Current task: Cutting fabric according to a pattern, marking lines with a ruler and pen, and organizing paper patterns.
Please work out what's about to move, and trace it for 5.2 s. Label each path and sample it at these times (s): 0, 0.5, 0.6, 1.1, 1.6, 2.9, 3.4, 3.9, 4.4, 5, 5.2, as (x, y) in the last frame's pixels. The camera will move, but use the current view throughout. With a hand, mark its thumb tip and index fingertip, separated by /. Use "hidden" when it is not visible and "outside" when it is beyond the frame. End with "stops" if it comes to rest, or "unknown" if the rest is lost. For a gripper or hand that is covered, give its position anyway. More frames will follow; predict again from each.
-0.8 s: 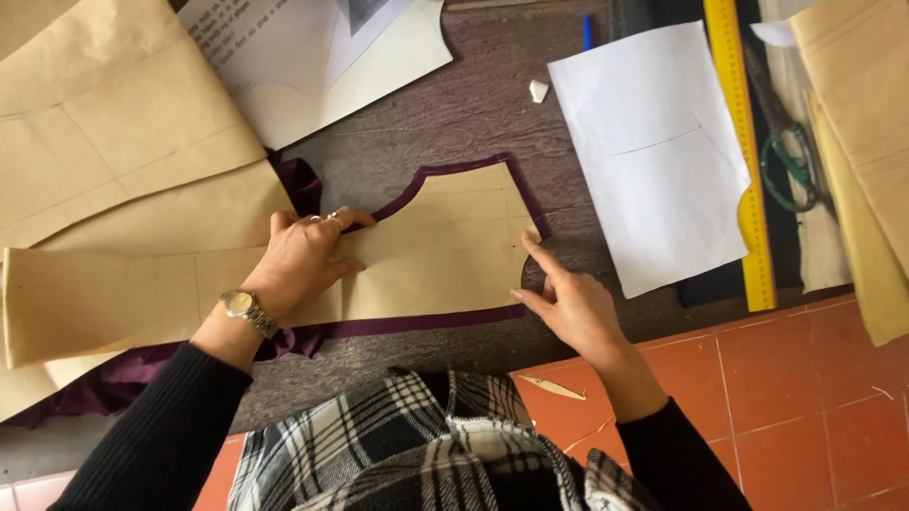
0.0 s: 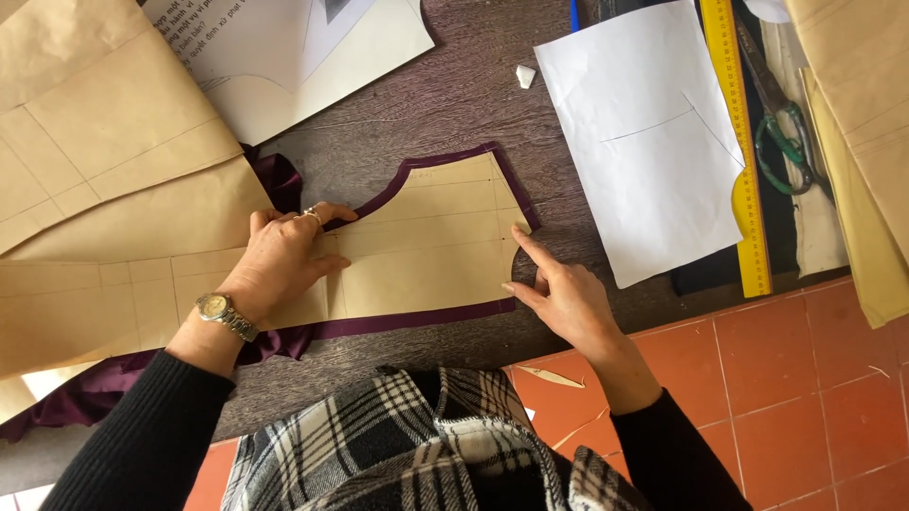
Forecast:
left hand: (344, 269)/(348, 218) (341, 268)/(349, 218) (341, 270)/(349, 219) (340, 271)/(348, 219) (342, 272)/(344, 222) (347, 267)/(347, 221) (381, 189)/(378, 172) (463, 158)/(456, 146) (465, 157)/(456, 154) stops

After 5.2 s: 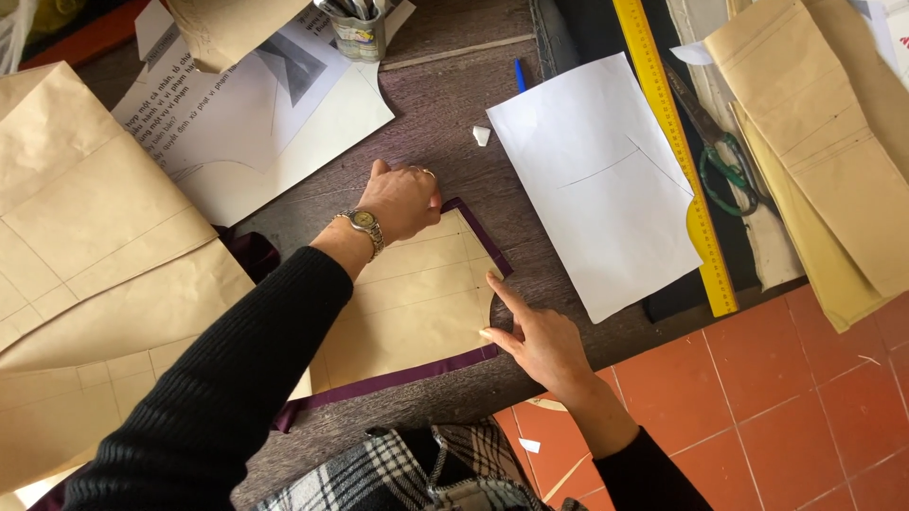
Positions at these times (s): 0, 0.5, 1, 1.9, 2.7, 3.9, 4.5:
brown paper bodice pattern piece: (341, 334) (342, 334) (341, 333) (308, 341) stops
left hand: (439, 214)/(430, 211) (445, 211)/(434, 209) (441, 210)/(434, 206) (298, 392)/(285, 331) (311, 372)/(311, 330) (319, 331)/(332, 311) (378, 350)/(371, 325)

